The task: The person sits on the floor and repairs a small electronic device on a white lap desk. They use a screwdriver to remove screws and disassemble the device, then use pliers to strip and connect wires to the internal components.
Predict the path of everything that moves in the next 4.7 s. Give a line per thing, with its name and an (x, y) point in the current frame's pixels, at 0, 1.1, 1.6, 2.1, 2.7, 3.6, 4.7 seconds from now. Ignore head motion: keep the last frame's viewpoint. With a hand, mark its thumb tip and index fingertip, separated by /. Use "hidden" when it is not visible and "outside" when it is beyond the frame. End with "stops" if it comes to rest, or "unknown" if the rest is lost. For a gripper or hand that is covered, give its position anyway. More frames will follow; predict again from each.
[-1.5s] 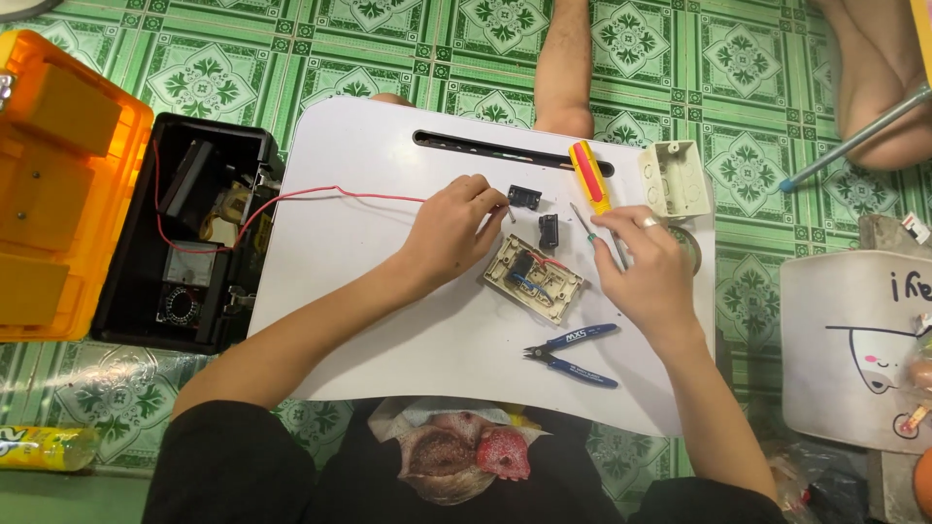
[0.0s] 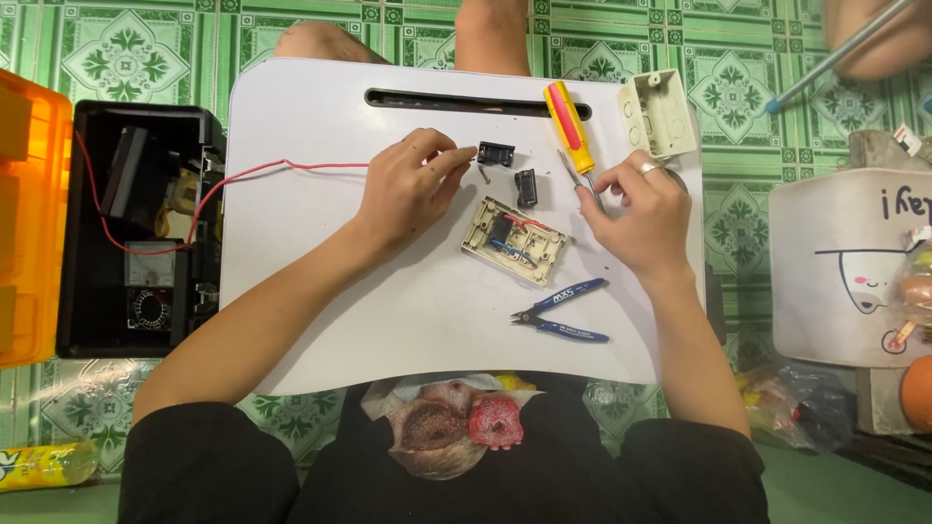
red wire: (240, 175) (271, 163) (303, 151) (293, 160) (295, 176) (303, 177) (305, 175)
blue-handled cutting pliers: (556, 313) (613, 184) (721, 136) (715, 126) (702, 137) (538, 194) (537, 198)
cream plastic junction box: (657, 115) (657, 115) (657, 115) (657, 115) (645, 133) (629, 136) (629, 136)
left hand: (460, 157)/(470, 155) (489, 142)/(512, 138) (482, 151)/(491, 148) (478, 160)/(481, 158) (481, 154)/(485, 151) (493, 171)/(496, 168) (490, 168)/(496, 169)
right hand: (581, 190)/(601, 196) (601, 202)/(607, 177) (711, 155)/(721, 104) (711, 124)/(710, 123) (691, 148)/(684, 124) (540, 201)/(525, 179) (531, 200)/(520, 178)

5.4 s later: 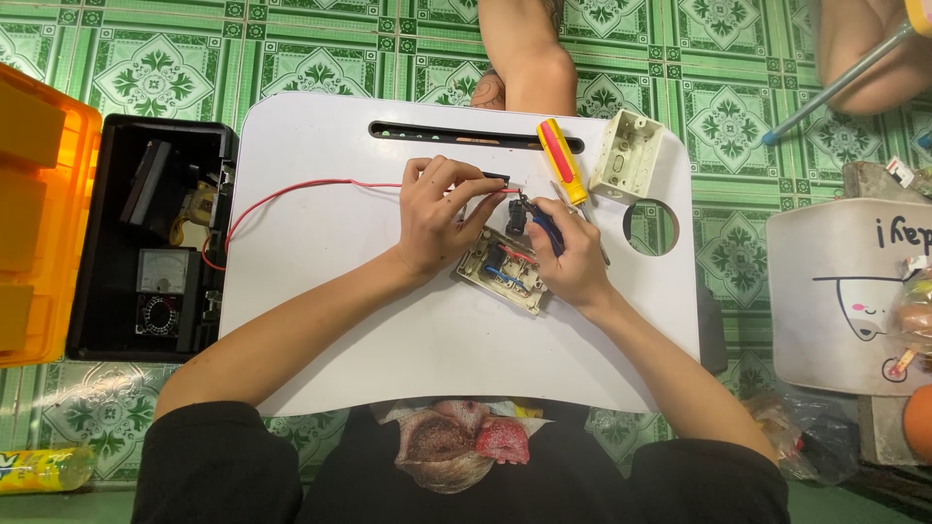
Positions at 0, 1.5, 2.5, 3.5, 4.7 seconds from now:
red wire: (323, 182) (314, 183) (322, 202) (317, 197) (293, 180)
right hand: (530, 219)/(527, 203) (538, 228)/(533, 208) (534, 226)/(530, 210) (534, 228)/(533, 212) (538, 228)/(543, 218)

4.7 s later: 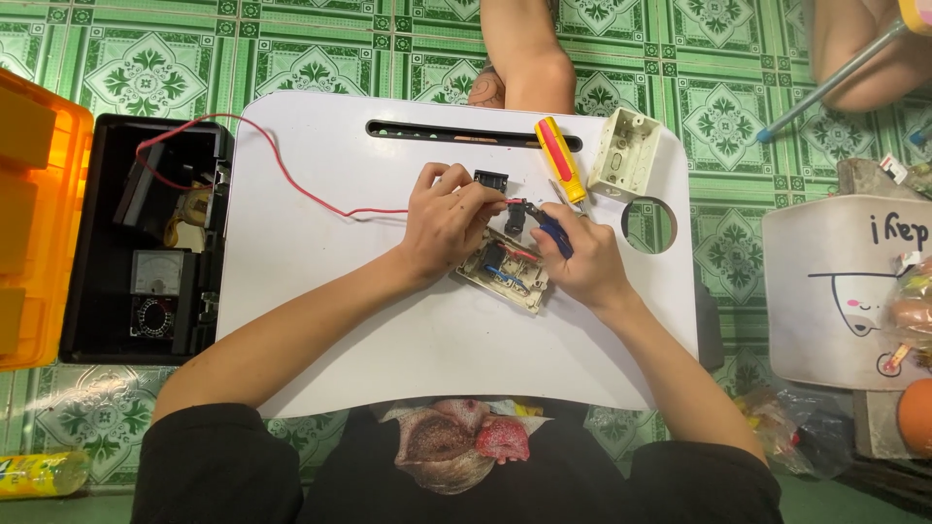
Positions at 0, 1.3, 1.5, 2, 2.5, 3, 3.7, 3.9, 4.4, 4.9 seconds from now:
red wire: (291, 180) (314, 197) stops

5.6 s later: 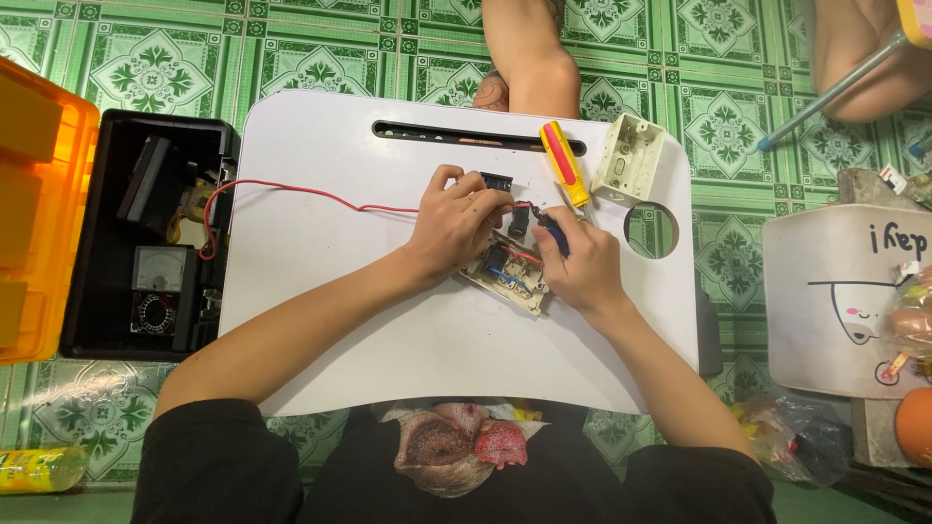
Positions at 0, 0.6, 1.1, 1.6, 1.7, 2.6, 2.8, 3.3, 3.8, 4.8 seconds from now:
left hand: (509, 202)/(512, 203) (508, 202)/(512, 202) (508, 200)/(511, 198) (511, 203)/(513, 200) (511, 202)/(514, 200) (514, 207)/(521, 200) (516, 209)/(526, 201) stops
right hand: (537, 222)/(545, 226) (554, 215)/(554, 224) (544, 218)/(547, 219) (542, 223)/(542, 212) (541, 223)/(541, 211) (541, 226)/(539, 207) (538, 230)/(537, 209) (539, 231)/(539, 213) stops

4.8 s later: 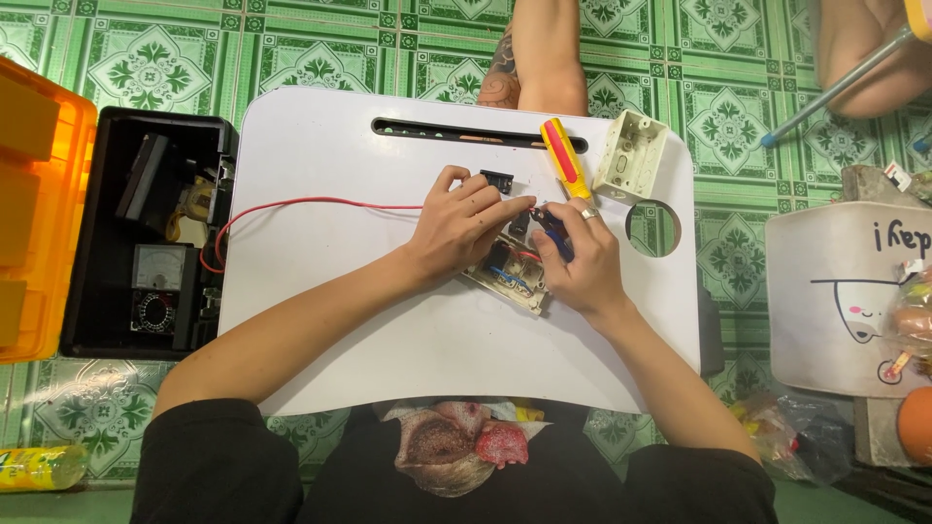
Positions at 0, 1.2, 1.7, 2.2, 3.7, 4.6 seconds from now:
red wire: (326, 199) (325, 197) (319, 193) (317, 190) stops
left hand: (515, 208)/(532, 200) (518, 209)/(518, 206) (516, 210)/(515, 213) (516, 211)/(513, 215) (513, 211)/(511, 215) (517, 219)/(510, 222)
right hand: (539, 226)/(544, 214) (537, 226)/(541, 223) (530, 230)/(538, 225) (526, 235)/(537, 223) (526, 246)/(534, 215) (524, 247)/(536, 222)

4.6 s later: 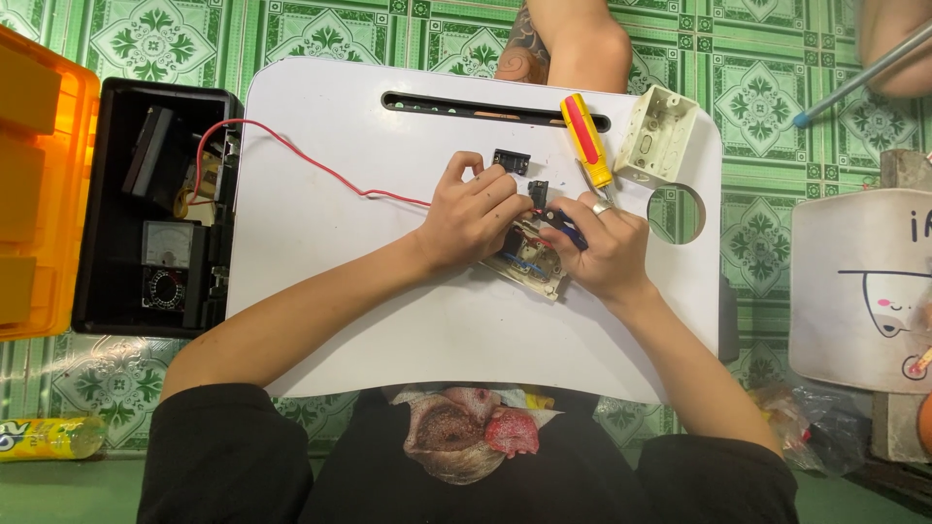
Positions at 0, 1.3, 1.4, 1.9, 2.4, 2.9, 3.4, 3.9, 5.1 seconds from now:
red wire: (317, 166) (301, 151) (302, 152) (304, 152) (303, 150) (298, 148) (375, 76) (352, 94) (350, 150)

